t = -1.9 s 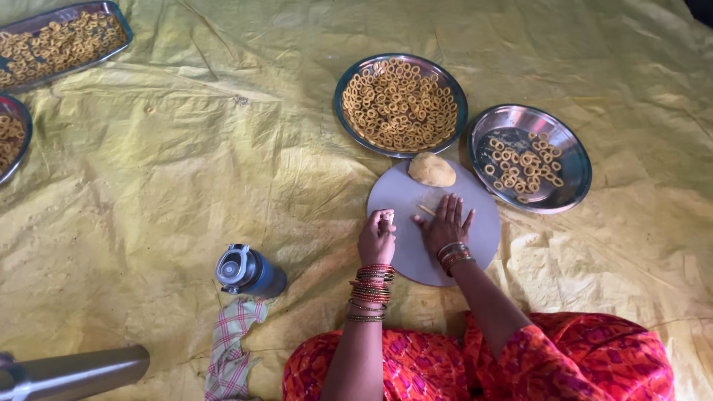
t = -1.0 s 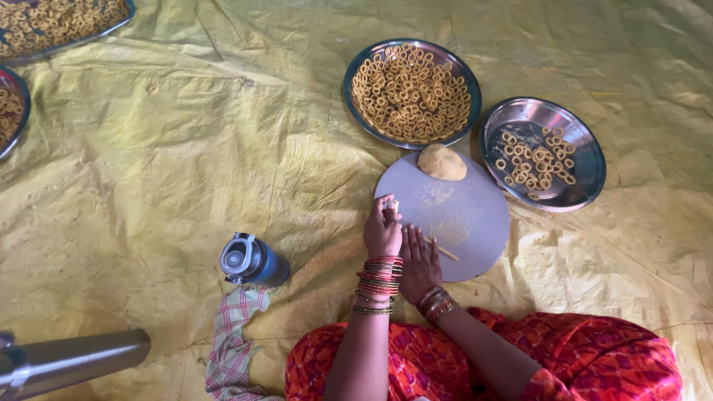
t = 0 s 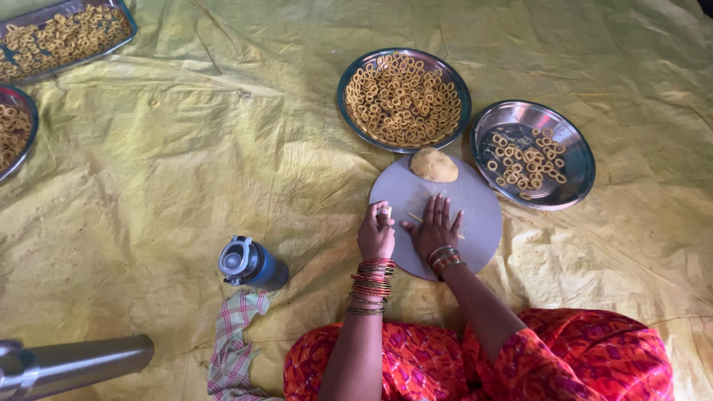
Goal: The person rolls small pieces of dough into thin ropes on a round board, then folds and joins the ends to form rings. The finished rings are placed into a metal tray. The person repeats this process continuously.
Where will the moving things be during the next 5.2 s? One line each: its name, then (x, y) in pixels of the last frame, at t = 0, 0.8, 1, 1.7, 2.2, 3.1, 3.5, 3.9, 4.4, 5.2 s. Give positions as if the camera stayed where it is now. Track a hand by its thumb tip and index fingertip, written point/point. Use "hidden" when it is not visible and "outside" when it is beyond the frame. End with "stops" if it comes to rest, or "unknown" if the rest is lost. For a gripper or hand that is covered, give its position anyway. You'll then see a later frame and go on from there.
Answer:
thin dough rope: (436, 226) (440, 234) (440, 232) (442, 222) (441, 224) (449, 207) (445, 230) (447, 228) (451, 216) (446, 239)
right hand: (403, 224)/(434, 198) (408, 258)/(437, 227) (412, 256)/(439, 223) (420, 235)/(445, 206) (427, 257)/(453, 223) (436, 226)/(459, 193) (437, 262)/(458, 224) (440, 262)/(463, 226) (445, 236)/(474, 206) (448, 284)/(466, 245)

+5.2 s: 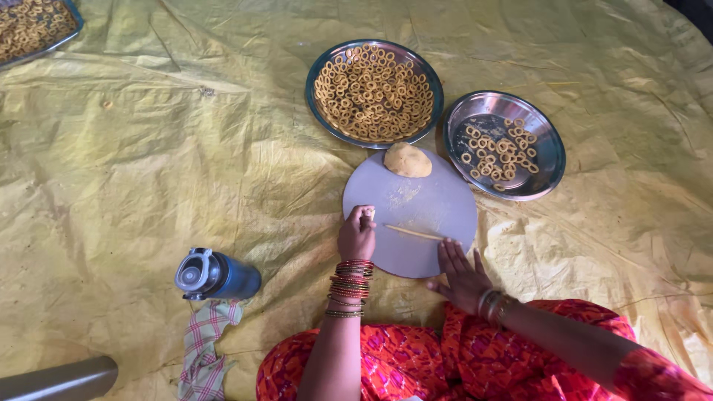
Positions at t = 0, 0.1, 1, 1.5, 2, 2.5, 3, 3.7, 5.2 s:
thin dough rope: (423, 235) (424, 237) (429, 209) (426, 210) (422, 234) (421, 233) (423, 218) (420, 231) (417, 223)
left hand: (365, 211)/(371, 210) (368, 212)/(373, 210) (370, 209)/(376, 208) (376, 210)/(380, 207) (372, 207)/(378, 206) (359, 201)/(367, 196) stops
right hand: (428, 281)/(443, 240) (424, 281)/(438, 240) (412, 208)/(439, 185) (401, 219)/(429, 190) (394, 267)/(420, 231) (384, 261)/(405, 223) (381, 225)/(403, 193) (381, 239)/(387, 204) (379, 226)/(388, 191)

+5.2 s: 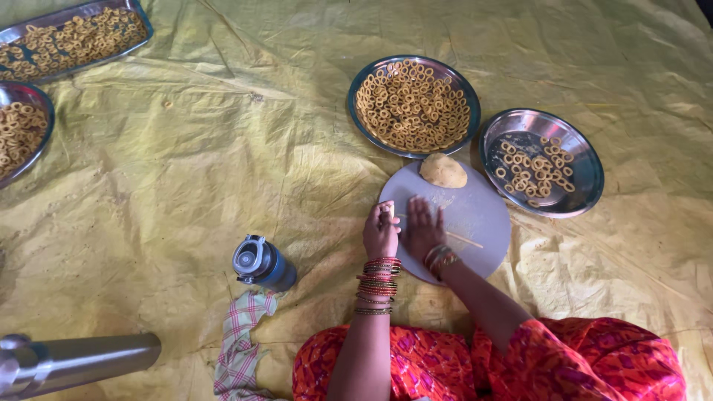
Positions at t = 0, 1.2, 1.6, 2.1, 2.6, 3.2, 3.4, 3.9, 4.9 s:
thin dough rope: (441, 229) (440, 235) (436, 256) (439, 227) (441, 231) (440, 230) (433, 249) (437, 240) (438, 225)
small dough piece: (389, 208) (386, 207) (378, 204) (374, 204) (376, 208) stops
left hand: (386, 206)/(393, 201) (383, 205)/(390, 201) (371, 202)/(380, 197) (368, 202)/(376, 197) (369, 202)/(378, 199) (372, 202)/(380, 198) (374, 202)/(382, 198) (370, 201)/(379, 197) (376, 204)/(383, 202)
right hand: (403, 230)/(413, 198) (406, 241)/(430, 207) (398, 290)/(420, 251) (395, 242)/(400, 208) (394, 240)/(401, 206) (394, 236)/(404, 204) (396, 269)/(398, 232) (402, 253)/(422, 216) (411, 231)/(440, 202)

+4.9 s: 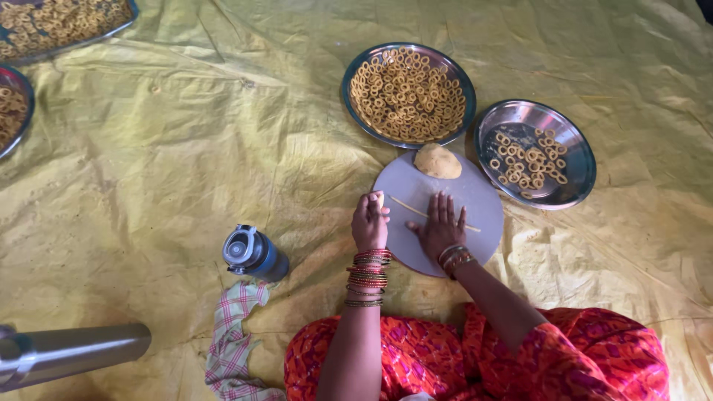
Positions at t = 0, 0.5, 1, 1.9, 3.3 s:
thin dough rope: (435, 218) (434, 223) (435, 225) (442, 223) (440, 236)
right hand: (408, 223)/(437, 195) (414, 234)/(438, 206) (419, 251)/(443, 220) (434, 249)/(459, 216) (449, 281)/(464, 243)

